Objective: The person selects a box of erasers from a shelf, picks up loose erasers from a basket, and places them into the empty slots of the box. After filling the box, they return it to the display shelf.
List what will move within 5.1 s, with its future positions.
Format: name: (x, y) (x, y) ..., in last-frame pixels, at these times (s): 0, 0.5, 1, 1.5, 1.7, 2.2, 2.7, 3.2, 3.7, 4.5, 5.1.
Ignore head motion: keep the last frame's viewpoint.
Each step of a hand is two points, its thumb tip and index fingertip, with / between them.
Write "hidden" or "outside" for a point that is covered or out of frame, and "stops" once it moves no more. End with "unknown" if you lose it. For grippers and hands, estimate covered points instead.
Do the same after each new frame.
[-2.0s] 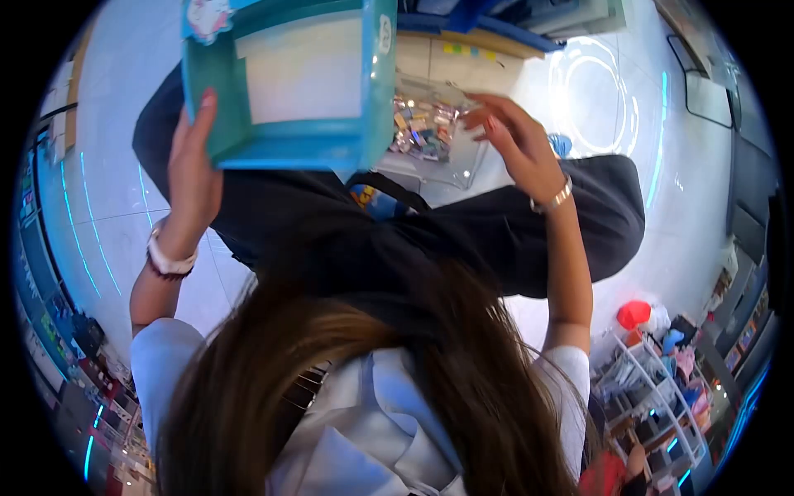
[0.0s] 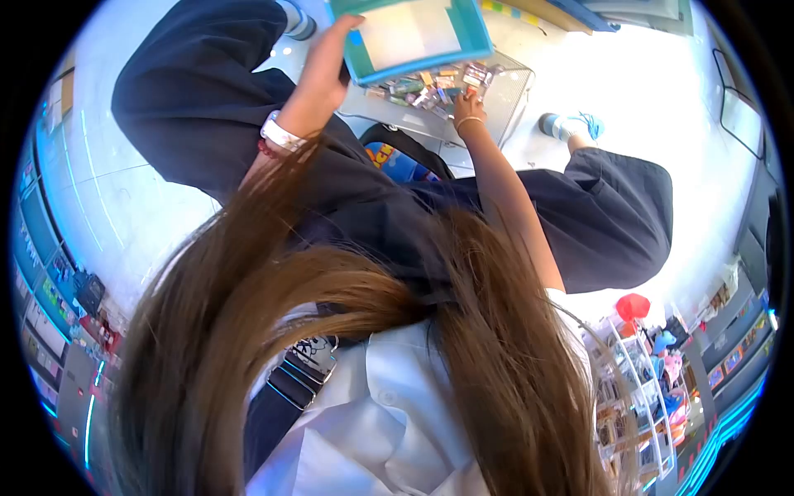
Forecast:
teal ASOBOI eraser display box: (409, 27) (435, 48) (464, 81) (469, 89) (470, 92) (466, 92) (413, 49) (403, 57) (402, 52) (398, 52) (408, 52)
small teal cartoon eraser: hidden hidden (470, 86) (433, 74) (420, 86) (418, 78) hidden hidden hidden hidden hidden
left hand: (359, 17)/(370, 17) (387, 22)/(402, 30) (431, 40)/(435, 51) (422, 49)/(437, 61) (421, 49)/(438, 62) (418, 54)/(428, 63) (356, 38)/(368, 29) (353, 43)/(350, 21) (349, 44)/(356, 37) (353, 50)/(357, 34) (372, 58)/(377, 39)
right hand: (457, 104)/(460, 94) (489, 69)/(498, 74) (473, 96)/(488, 77) (427, 80)/(444, 74) (427, 92)/(444, 85) (435, 93)/(452, 79) (495, 83)/(501, 80) (450, 112)/(447, 107) (436, 112)/(431, 95) (432, 100)/(439, 91) (528, 58)/(528, 58)

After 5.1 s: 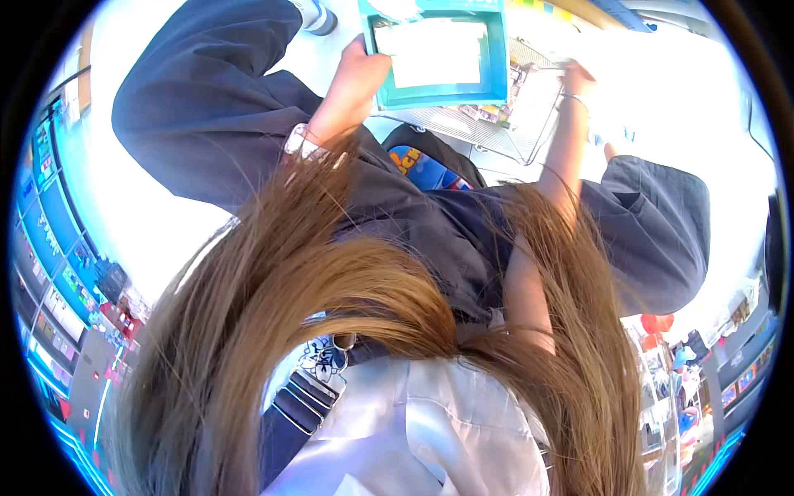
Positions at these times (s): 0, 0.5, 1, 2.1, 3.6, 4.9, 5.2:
teal ASOBOI eraser display box: (435, 47) (490, 93) (490, 88) (485, 85) (422, 54) (408, 26) (449, 34)
small teal cartoon eraser: hidden (478, 108) (461, 80) (459, 76) hidden hidden hidden
left hand: (394, 54)/(399, 33) (452, 80)/(452, 74) (450, 85)/(454, 77) (449, 81)/(444, 64) (384, 51)/(388, 32) (373, 38)/(370, 23) (395, 25)/(405, 20)
right hand: (566, 57)/(566, 57) (486, 99)/(492, 84) (456, 100)/(481, 84) (470, 86)/(470, 72) (496, 110)/(501, 114) (495, 46)/(500, 49) (558, 47)/(559, 57)

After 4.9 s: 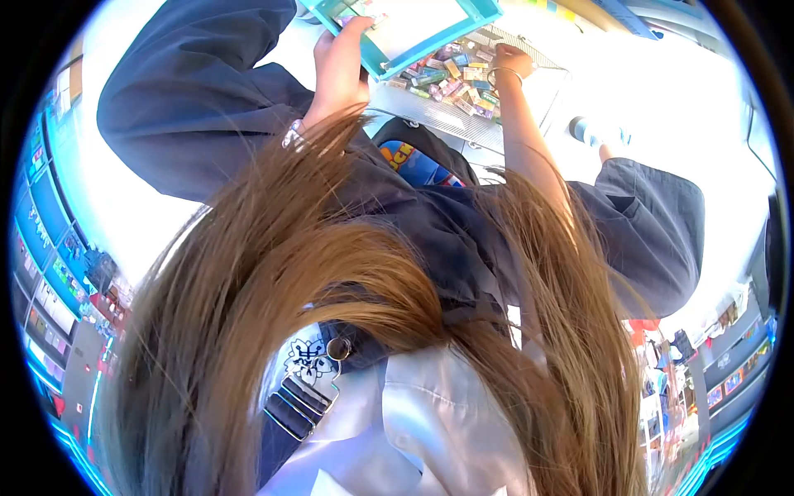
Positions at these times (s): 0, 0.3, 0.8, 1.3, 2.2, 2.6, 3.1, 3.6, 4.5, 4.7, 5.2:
teal ASOBOI eraser display box: (407, 19) (451, 29) (485, 76) (494, 78) (489, 73) (500, 86) (504, 86) (517, 111) (505, 73) (501, 77) (508, 84)
small teal cartoon eraser: hidden hidden (430, 57) (443, 56) (437, 55) (448, 62) (455, 66) (472, 73) (515, 94) (558, 80) (506, 101)
small teal cartoon eraser: hidden hidden (452, 61) (464, 61) (458, 59) (468, 67) (473, 71) (475, 66) (480, 56) (479, 54) (486, 62)
small teal cartoon eraser: hidden (552, 60) (530, 70) (506, 72) (481, 70) (487, 72) (492, 78) (495, 72) (500, 59) (500, 57) (506, 63)
left hand: (369, 30)/(368, 14) (394, 18)/(405, 13) (441, 75)/(433, 49) (454, 73)/(448, 53) (453, 72)/(447, 49) (459, 87)/(462, 59) (465, 84)/(468, 66) (478, 100)/(486, 79) (456, 68)/(470, 39) (456, 66)/(468, 32) (465, 78)/(472, 48)
right hand: (494, 41)/(499, 45) (561, 48)/(560, 57) (531, 80)/(540, 45) (513, 77)/(516, 64) (490, 88)/(488, 75) (488, 87)/(503, 59) (479, 92)/(489, 58) (473, 104)/(481, 61) (519, 123)/(523, 68) (567, 76)/(551, 47) (508, 86)/(487, 84)

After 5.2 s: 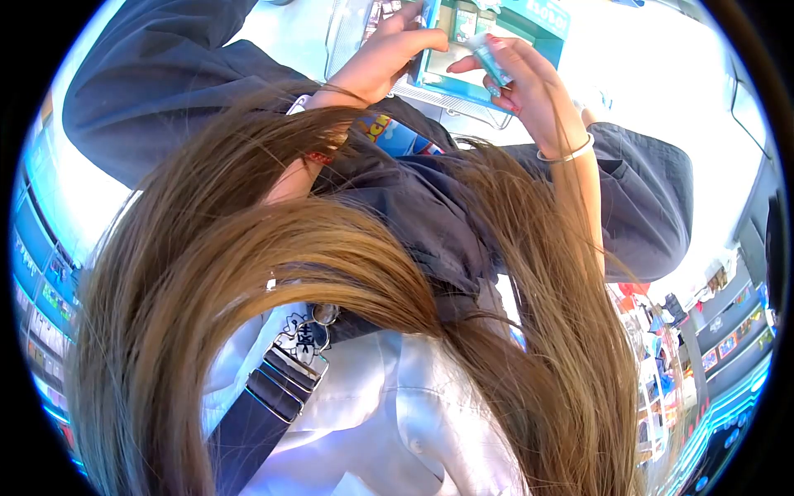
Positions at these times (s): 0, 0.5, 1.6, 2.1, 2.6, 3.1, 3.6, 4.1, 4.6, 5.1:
teal ASOBOI eraser display box: (489, 45) (481, 33) (502, 54) (505, 67) (501, 55) (501, 53) (512, 72) (497, 59) (484, 42) (479, 48)
small teal cartoon eraser: (489, 60) (475, 37) (461, 36) (460, 34) (459, 32) (457, 29) (452, 28) (447, 27) (428, 23) (422, 27)
small teal cartoon eraser: (464, 24) (454, 16) hidden hidden hidden (476, 31) (472, 33) (468, 35) (451, 26) (444, 30)
small teal cartoon eraser: (485, 24) hidden hidden hidden hidden hidden hidden (488, 42) (472, 29) (465, 33)
left hand: (442, 39)/(447, 10) (438, 32)/(440, 7) (458, 53)/(461, 25) (463, 63)/(470, 40) (457, 54)/(460, 28) (457, 52)/(463, 26) (463, 61)/(473, 33) (437, 56)/(453, 25) (438, 46)/(441, 17) (435, 46)/(434, 22)
right hand: (490, 43)/(466, 43) (498, 40)/(478, 28) (461, 58)/(468, 39) (458, 69)/(468, 25) (453, 65)/(462, 18) (465, 58)/(476, 43) (465, 59)/(475, 52) (501, 47)/(501, 35) (500, 40)/(495, 30) (482, 45)/(479, 32)

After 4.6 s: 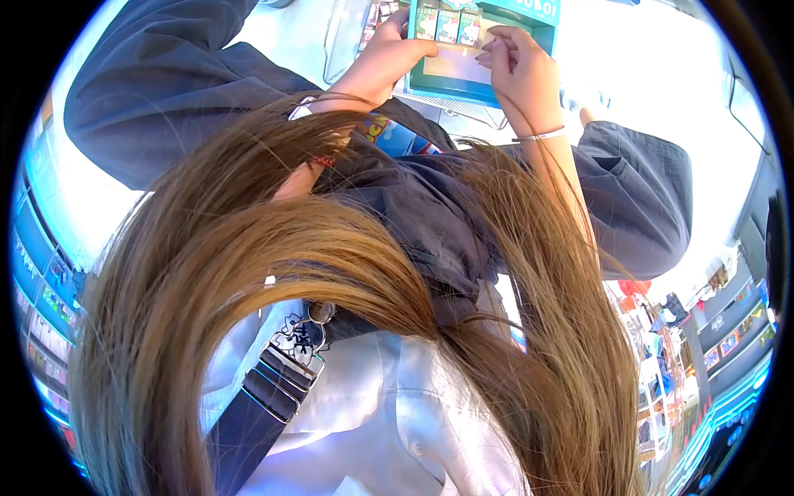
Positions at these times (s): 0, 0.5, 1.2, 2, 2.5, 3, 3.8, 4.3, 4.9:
teal ASOBOI eraser display box: (481, 42) (476, 48) (434, 16) outside outside outside (346, 8) (345, 11) outside
small teal cartoon eraser: (426, 24) (420, 28) (367, 3) hidden hidden hidden hidden hidden hidden
small teal cartoon eraser: (448, 26) (441, 30) (388, 3) hidden hidden hidden hidden hidden hidden
small teal cartoon eraser: (469, 29) (462, 33) (409, 1) hidden hidden hidden hidden hidden hidden
left hand: (436, 46)/(438, 17) (433, 46)/(431, 23) (371, 17)/(371, 6) outside outside outside outside outside (324, 2)/outside
right hand: (497, 39)/(492, 29) (480, 44)/(476, 32) (545, 29)/(554, 19) (456, 67)/(454, 61) (455, 67)/(454, 65) (427, 39)/(420, 18) (419, 20)/(415, 15) (426, 26)/(420, 20) (443, 30)/(446, 24)

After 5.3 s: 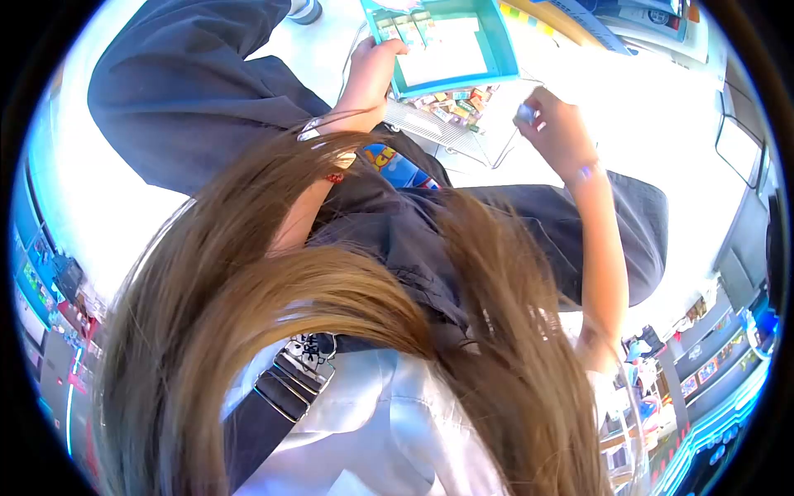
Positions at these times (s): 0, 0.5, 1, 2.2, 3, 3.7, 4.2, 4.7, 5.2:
teal ASOBOI eraser display box: (440, 40) (483, 87) (484, 83) (474, 74) (425, 37) outside outside outside outside
small teal cartoon eraser: (388, 32) (438, 63) (439, 63) (429, 56) (331, 16) (189, 1) outside outside outside
small teal cartoon eraser: (408, 30) (457, 69) (457, 67) (447, 60) (354, 13) outside outside outside outside
small teal cartoon eraser: (427, 26) (475, 75) (476, 72) (466, 63) (379, 8) outside outside outside outside
small teal cartoon eraser: (526, 114) (503, 83) (495, 77) (484, 66) (405, 4) outside hidden hidden hidden
left hand: (402, 41)/(405, 35) (444, 84)/(444, 60) (445, 82)/(442, 59) (436, 74)/(436, 57) (376, 57)/(375, 47) (216, 51)/(215, 7) outside outside (252, 16)/outside
right hand: (519, 113)/(527, 103) (507, 102)/(511, 89) (494, 92)/(502, 80) (481, 98)/(480, 81) (491, 93)/(493, 82) (419, 77)/(420, 63) (395, 62)/(389, 43) (403, 57)/(408, 37) (408, 66)/(418, 59)

